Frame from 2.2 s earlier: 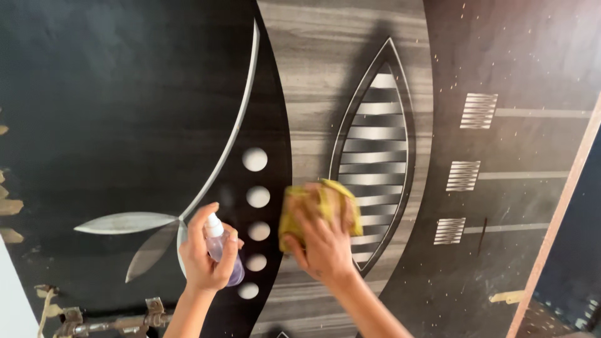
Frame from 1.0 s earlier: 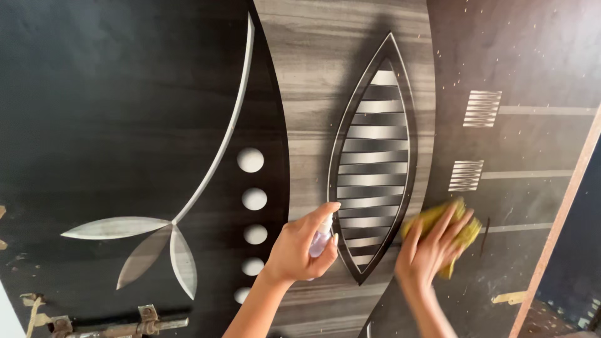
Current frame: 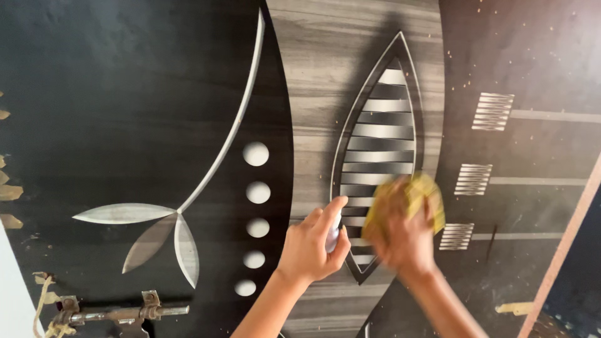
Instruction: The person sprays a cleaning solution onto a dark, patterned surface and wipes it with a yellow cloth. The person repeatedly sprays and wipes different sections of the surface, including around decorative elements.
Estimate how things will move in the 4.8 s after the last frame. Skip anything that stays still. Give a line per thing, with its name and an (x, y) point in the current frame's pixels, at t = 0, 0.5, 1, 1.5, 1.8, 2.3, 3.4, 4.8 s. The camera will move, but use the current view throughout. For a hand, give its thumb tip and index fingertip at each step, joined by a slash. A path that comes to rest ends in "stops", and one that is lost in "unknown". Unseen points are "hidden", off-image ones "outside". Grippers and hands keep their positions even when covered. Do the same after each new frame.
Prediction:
small purple spray bottle: (333, 233) (388, 215) (369, 216) (366, 210) (366, 215) (294, 227) (228, 229) (175, 245)
yellow cloth: (405, 208) (483, 159) (513, 201) (440, 207) (485, 115) (455, 144) (321, 239) (322, 242)
left hand: (343, 230)/(344, 197) (394, 217)/(412, 179) (383, 217)/(395, 178) (380, 211)/(388, 171) (381, 213)/(388, 175) (310, 222)/(314, 187) (246, 212)/(240, 173) (193, 226)/(179, 193)
right hand: (378, 223)/(387, 194) (440, 164)/(449, 142) (486, 188)/(528, 169) (406, 221)/(424, 181) (448, 117)/(488, 89) (420, 153)/(448, 110) (288, 263)/(288, 223) (298, 278)/(290, 239)

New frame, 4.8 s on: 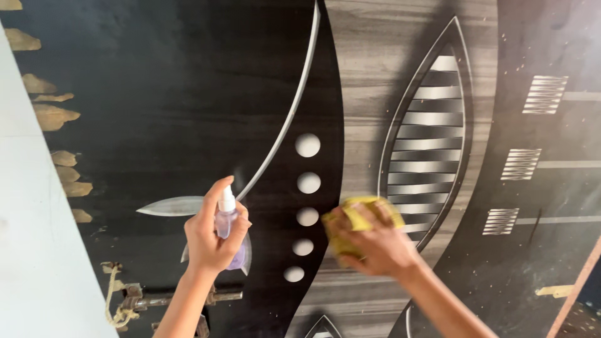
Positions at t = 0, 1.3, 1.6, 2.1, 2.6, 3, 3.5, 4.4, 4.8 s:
small purple spray bottle: (230, 228) (226, 240) (227, 240) (227, 246) (222, 255) (184, 275) (183, 272) (170, 286) (169, 289)
yellow cloth: (362, 225) (290, 208) (335, 109) (309, 202) (242, 186) (293, 109) (284, 232) (295, 109) (277, 221)
left hand: (246, 210)/(232, 179) (238, 225)/(226, 192) (241, 224)/(226, 194) (238, 229)/(225, 199) (231, 241)/(215, 212) (189, 256)/(165, 232) (193, 254)/(168, 229) (164, 259)/(155, 227) (164, 266)/(156, 228)
right hand: (339, 260)/(330, 223) (280, 247)/(253, 208) (292, 146)/(303, 82) (301, 247)/(284, 210) (229, 228)/(203, 188) (257, 150)/(262, 92) (273, 271)/(267, 245) (258, 149)/(257, 95) (257, 263)/(227, 229)

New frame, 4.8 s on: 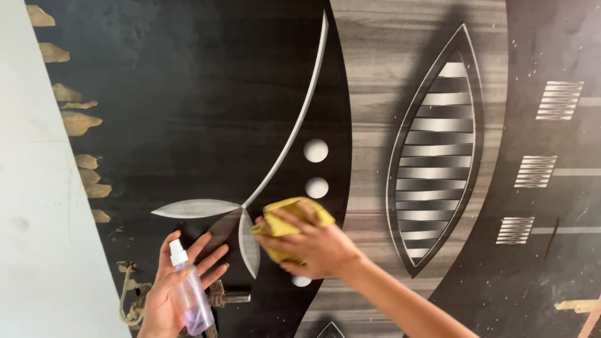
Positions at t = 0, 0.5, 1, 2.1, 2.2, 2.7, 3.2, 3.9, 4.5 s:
small purple spray bottle: (190, 290) (194, 266) (185, 260) (182, 294) (182, 294) (186, 294) (196, 292) (321, 200) (315, 198)
yellow cloth: (294, 228) (243, 179) (281, 96) (178, 219) (198, 211) (275, 248) (350, 236) (374, 261) (397, 244)
left hand: (185, 268)/(179, 231) (201, 244)/(180, 220) (194, 234)/(166, 218) (175, 270)/(153, 250) (179, 271)/(158, 250) (187, 271)/(169, 249) (201, 269)/(183, 246) (334, 186)/(332, 155) (327, 184)/(320, 156)
right hand: (273, 269)/(246, 234) (225, 217)/(207, 177) (243, 134)/(249, 75) (166, 263)/(136, 228) (190, 253)/(169, 220) (250, 277)/(245, 236) (313, 250)/(334, 212) (343, 272)/(355, 234) (360, 237)/(399, 215)

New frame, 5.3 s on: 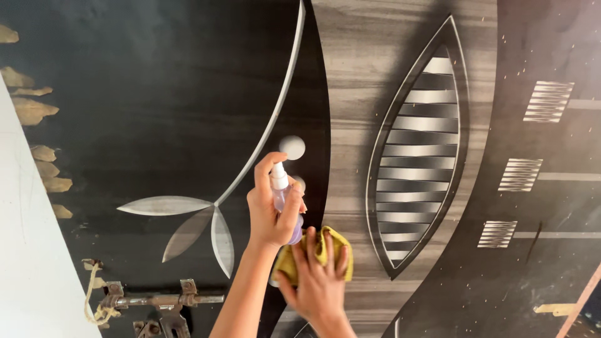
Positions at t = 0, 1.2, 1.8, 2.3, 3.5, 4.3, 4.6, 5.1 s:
small purple spray bottle: (285, 203) (283, 207) (284, 207) (283, 208) (279, 210) (283, 206) (258, 209) (247, 220)
yellow cloth: (315, 257) (313, 258) (336, 264) (360, 178) (362, 163) (326, 238) (417, 226) (327, 205)
left hand: (295, 184)/(283, 157) (293, 188)/(281, 160) (293, 190)/(281, 160) (292, 190)/(280, 161) (293, 191)/(289, 161) (300, 190)/(302, 159) (269, 193)/(267, 162) (253, 198)/(240, 170)
right hand: (280, 272)/(300, 239) (274, 275)/(300, 237) (295, 282)/(314, 242) (321, 203)/(340, 159) (323, 189)/(340, 147) (286, 263)/(299, 218) (379, 226)/(411, 201) (292, 231)/(308, 187)

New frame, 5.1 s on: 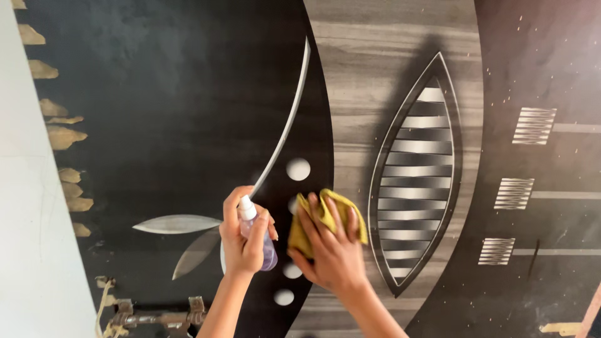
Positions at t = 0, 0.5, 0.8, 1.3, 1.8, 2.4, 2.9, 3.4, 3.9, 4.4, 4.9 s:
small purple spray bottle: (256, 234) (257, 234) (256, 237) (258, 236) (256, 235) (260, 240) (228, 241) (229, 248) stops
yellow cloth: (328, 222) (352, 198) (406, 220) (321, 228) (392, 167) (444, 188) (347, 234) (331, 147) (430, 170) (382, 132) (347, 153)
left hand: (262, 214)/(251, 190) (262, 214)/(250, 191) (265, 218)/(255, 194) (267, 217)/(257, 194) (265, 217)/(254, 194) (268, 218)/(257, 195) (239, 220)/(227, 198) (233, 227)/(220, 206) (230, 229)/(216, 208) (232, 231)/(217, 210) (235, 231)/(221, 209)
right hand: (296, 247)/(311, 205) (311, 214)/(338, 180) (365, 237)/(396, 204) (294, 260)/(294, 223) (352, 175)/(386, 142) (398, 202)/(426, 159) (323, 272)/(310, 228) (302, 172)/(304, 139) (393, 168)/(426, 133) (346, 147)/(365, 123) (320, 190)/(318, 151)

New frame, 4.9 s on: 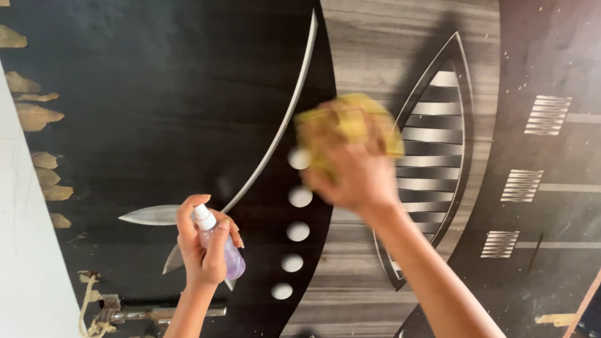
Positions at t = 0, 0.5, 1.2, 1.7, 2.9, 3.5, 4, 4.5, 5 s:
small purple spray bottle: (219, 242) (222, 242) (222, 248) (233, 237) (339, 220) (339, 222) (347, 225) (350, 229) (401, 252)
yellow cloth: (348, 136) (462, 225) (281, 156) (416, 217) (402, 199) (450, 177) (493, 164) (469, 228) (447, 243)
left hand: (223, 221)/(207, 197) (226, 220)/(206, 195) (228, 225)/(212, 202) (240, 214)/(221, 191) (353, 215)/(350, 185) (354, 217)/(350, 188) (356, 222)/(359, 195) (355, 226)/(363, 196) (409, 248)/(422, 219)
right hand: (317, 176)/(317, 133) (426, 226)/(461, 195) (260, 200)/(239, 152) (374, 224)/(398, 186) (367, 227)/(371, 185) (412, 193)/(429, 156) (455, 167)/(493, 133) (431, 246)/(440, 214) (409, 258)/(422, 226)

